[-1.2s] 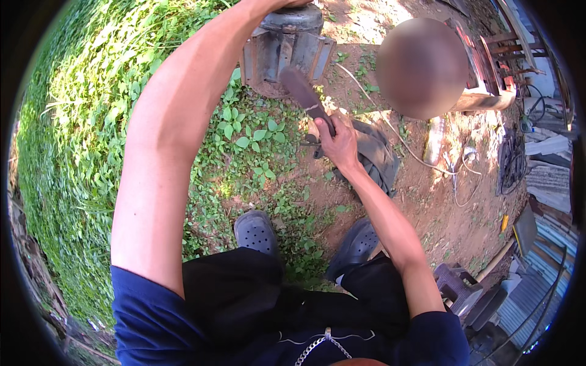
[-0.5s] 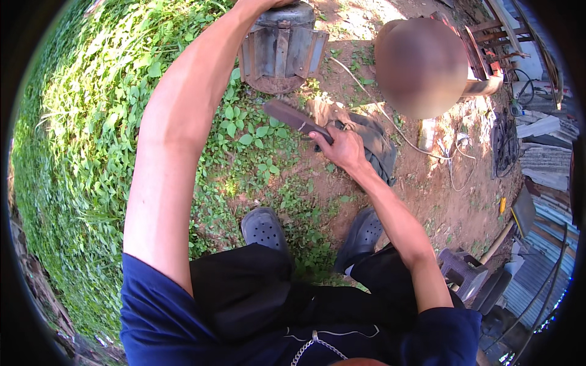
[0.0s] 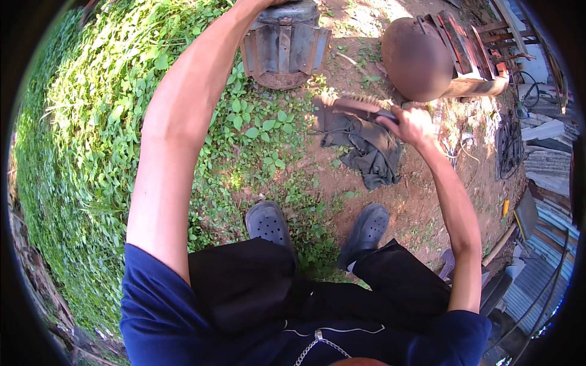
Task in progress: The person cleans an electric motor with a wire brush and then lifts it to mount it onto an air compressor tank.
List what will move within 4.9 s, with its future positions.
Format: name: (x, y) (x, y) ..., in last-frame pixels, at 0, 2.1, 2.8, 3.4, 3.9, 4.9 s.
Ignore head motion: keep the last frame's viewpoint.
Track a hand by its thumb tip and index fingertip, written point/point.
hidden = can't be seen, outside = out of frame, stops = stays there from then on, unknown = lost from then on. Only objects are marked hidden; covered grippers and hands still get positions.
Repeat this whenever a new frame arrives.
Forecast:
rusty grey electric motor: (284, 44) (277, 52) (284, 41) (267, 59) (255, 69) (225, 91)
wire brush: (366, 110) (354, 104) (372, 105) (374, 92) (393, 88) (279, 54)
left hand: outside outside outside (279, 24)/(264, 2) (243, 43)/(222, 24) (215, 57)/(204, 48)
right hand: (379, 121)/(395, 118) (364, 119)/(380, 129) (374, 128)/(380, 147) (372, 112)/(372, 133) (388, 110)/(384, 131) (282, 79)/(292, 100)

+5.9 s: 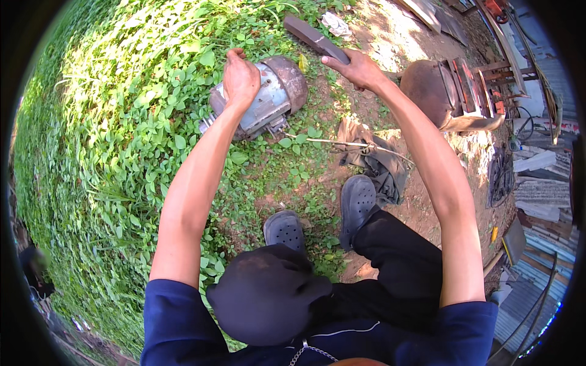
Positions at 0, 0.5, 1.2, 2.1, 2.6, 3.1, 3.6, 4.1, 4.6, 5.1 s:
rusty grey electric motor: (264, 97) (255, 101) (257, 101) (252, 104) (251, 102) (247, 104) (253, 100) stops
wire brush: (317, 41) (291, 52) (308, 80) (309, 82) (308, 93) (320, 102) (307, 68) (290, 114) (248, 88) (261, 58)
left hand: (246, 61)/(238, 51) (235, 67)/(230, 57) (281, 81)/(264, 60) (266, 65)/(258, 63) (283, 65)/(272, 60) (280, 65)/(271, 63) (236, 66)/(216, 75) (209, 86)/(196, 90) (198, 88)/(192, 89) (190, 95)/(181, 103)
right hand: (321, 62)/(337, 65) (309, 50)/(325, 69) (318, 87)/(331, 112) (319, 89)/(333, 112) (319, 103)/(329, 129) (332, 109)/(344, 133) (316, 93)/(321, 90) (312, 121)/(323, 109) (270, 98)/(288, 91) (276, 62)/(300, 54)

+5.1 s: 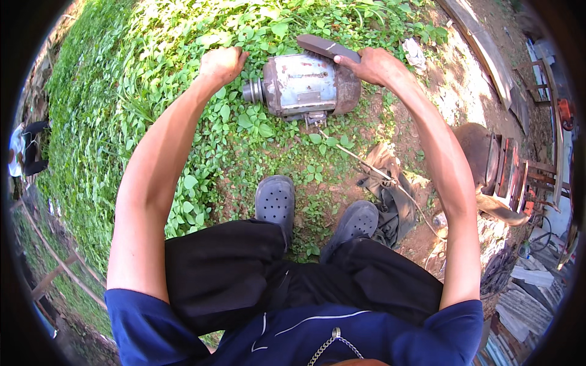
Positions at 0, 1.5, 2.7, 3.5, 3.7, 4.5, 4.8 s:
wire brush: (329, 49) (360, 48) (363, 69) (376, 51) (375, 56) (367, 47) (355, 69)
left hand: (249, 54)/(238, 57) (272, 98)/(252, 73) (296, 104)/(282, 53) (302, 106)/(290, 53) (304, 106)/(292, 53) (303, 104)/(290, 54) (300, 93)/(287, 54)
right hand: (340, 59)/(367, 62) (373, 53)/(404, 68) (373, 89)/(383, 99) (380, 73)/(392, 87) (379, 75)/(395, 83) (377, 63)/(397, 78) (365, 88)/(381, 100)

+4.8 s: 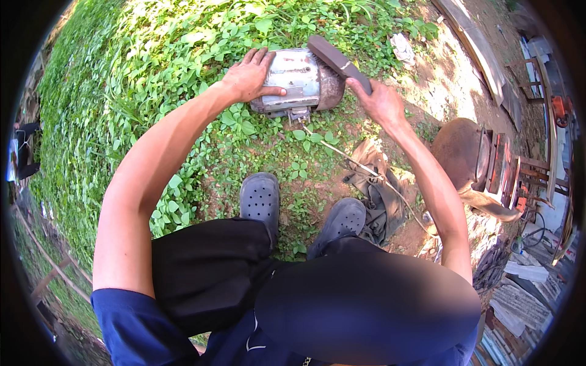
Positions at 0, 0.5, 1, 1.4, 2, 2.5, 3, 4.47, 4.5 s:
wire brush: (340, 64) (321, 98) (305, 147) (338, 118) (333, 137) (352, 133) (345, 129) (367, 134) (367, 134)
white power cord: (364, 167) (364, 167) (364, 167) (364, 167) (364, 167) (364, 167) (364, 167) (311, 135) (311, 136)
left hand: (284, 90)/(271, 50) (241, 54)/(224, 62) (234, 64)/(240, 46) (241, 69)/(247, 54) (272, 81)/(272, 51) (293, 118)/(295, 70) (290, 115)/(297, 72) (289, 109)/(298, 79) (289, 113)/(297, 87)
right hand: (350, 83)/(367, 95) (335, 118)/(354, 117) (324, 157)/(338, 145) (349, 132)/(366, 131) (350, 146)/(367, 140) (365, 141)/(378, 142) (359, 139)/(373, 139) (309, 143)/(315, 146) (310, 143)/(316, 147)

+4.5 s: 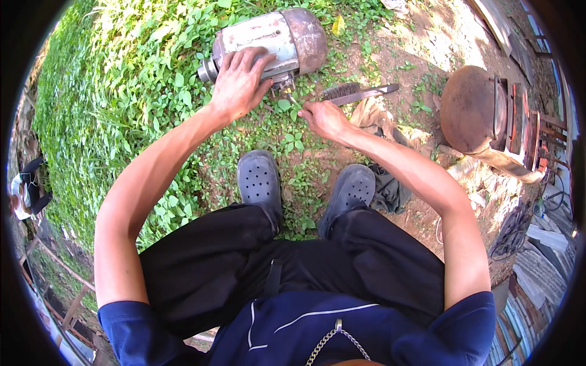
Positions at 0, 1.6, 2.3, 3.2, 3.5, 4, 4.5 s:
white power cord: (298, 104) (312, 117) (304, 114) (305, 115) (303, 110) (302, 109) (311, 114)
left hand: (268, 84)/(270, 55) (273, 90)/(277, 88) stops
right hand: (300, 112)/(309, 115) (290, 83)/(290, 85) (293, 81)/(296, 81) (290, 78)/(289, 84) (299, 84)/(298, 86) (290, 81)/(289, 84) (296, 79)/(295, 89)

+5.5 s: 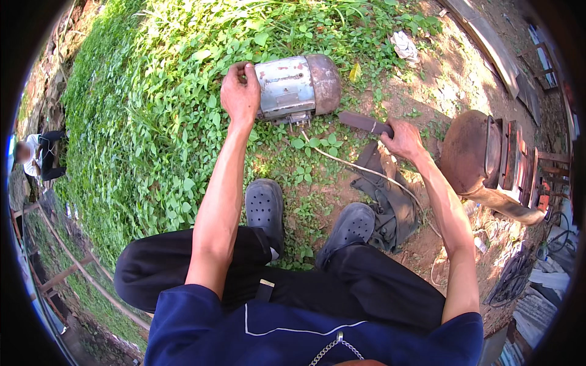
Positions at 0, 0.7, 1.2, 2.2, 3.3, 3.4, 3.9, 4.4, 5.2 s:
wire brush: (368, 125) (339, 150) (301, 126) (280, 115) (295, 112) (275, 120) (255, 150) (294, 117) (364, 39)
left hand: (254, 66)/(250, 68) (272, 76)/(267, 68) (258, 72)/(254, 69) (233, 64)/(234, 57) (235, 57)/(236, 50) (241, 58)/(242, 50) (233, 54)/(229, 54) (232, 63)/(223, 68) (239, 71)/(235, 67)
right hand: (382, 133)/(390, 128) (346, 148)/(366, 149) (315, 128)/(338, 135) (296, 115)/(327, 110) (303, 116)/(334, 117) (285, 122)/(318, 119) (260, 151)/(287, 143) (301, 125)/(328, 126) (362, 65)/(388, 79)

